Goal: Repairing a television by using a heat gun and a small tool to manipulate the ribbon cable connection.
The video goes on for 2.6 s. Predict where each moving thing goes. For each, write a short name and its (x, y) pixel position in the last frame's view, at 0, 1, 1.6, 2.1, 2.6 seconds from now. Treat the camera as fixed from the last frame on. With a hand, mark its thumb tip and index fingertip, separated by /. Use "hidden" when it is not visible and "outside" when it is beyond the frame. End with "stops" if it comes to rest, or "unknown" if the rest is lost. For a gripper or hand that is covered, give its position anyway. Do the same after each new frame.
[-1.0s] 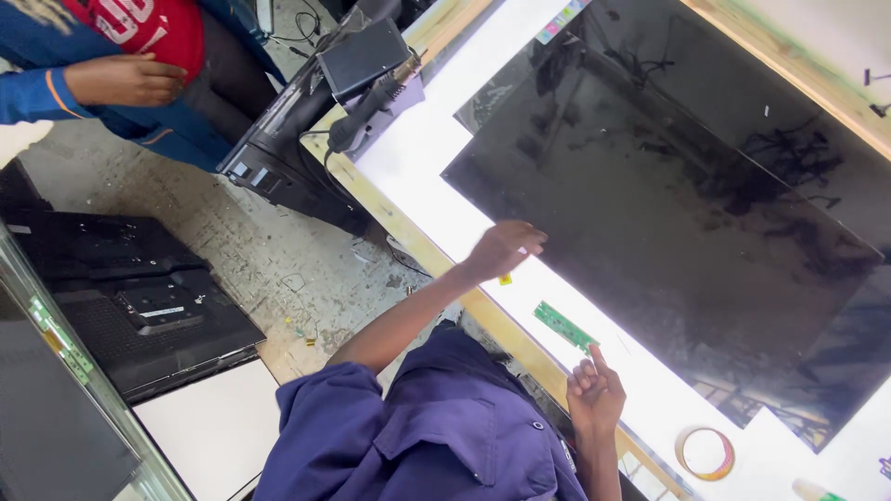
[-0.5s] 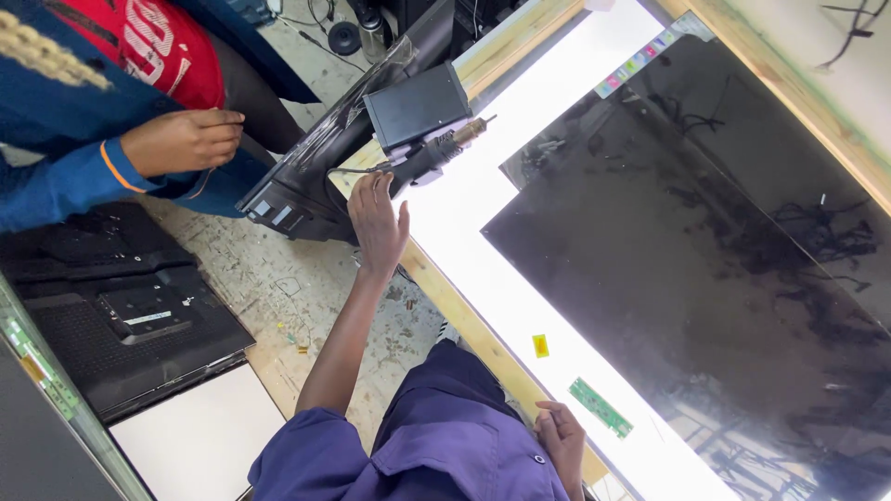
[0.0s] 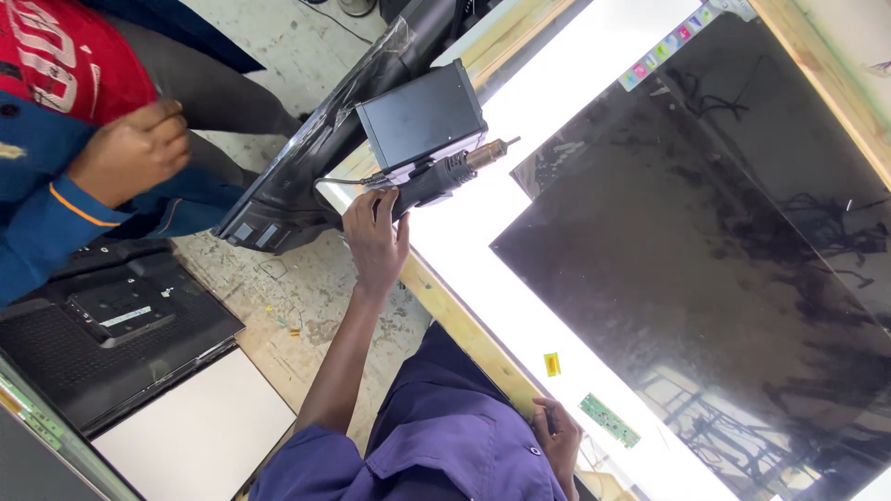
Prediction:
left hand: (404, 208)/(395, 191) (331, 136)/(355, 133) (351, 120)/(345, 120) (361, 124)/(338, 112) (476, 336)/(481, 324)
right hand: (538, 411)/(533, 405) (538, 402)/(530, 402) (541, 402)/(532, 399) (545, 402)/(538, 403) (544, 420)/(540, 425)

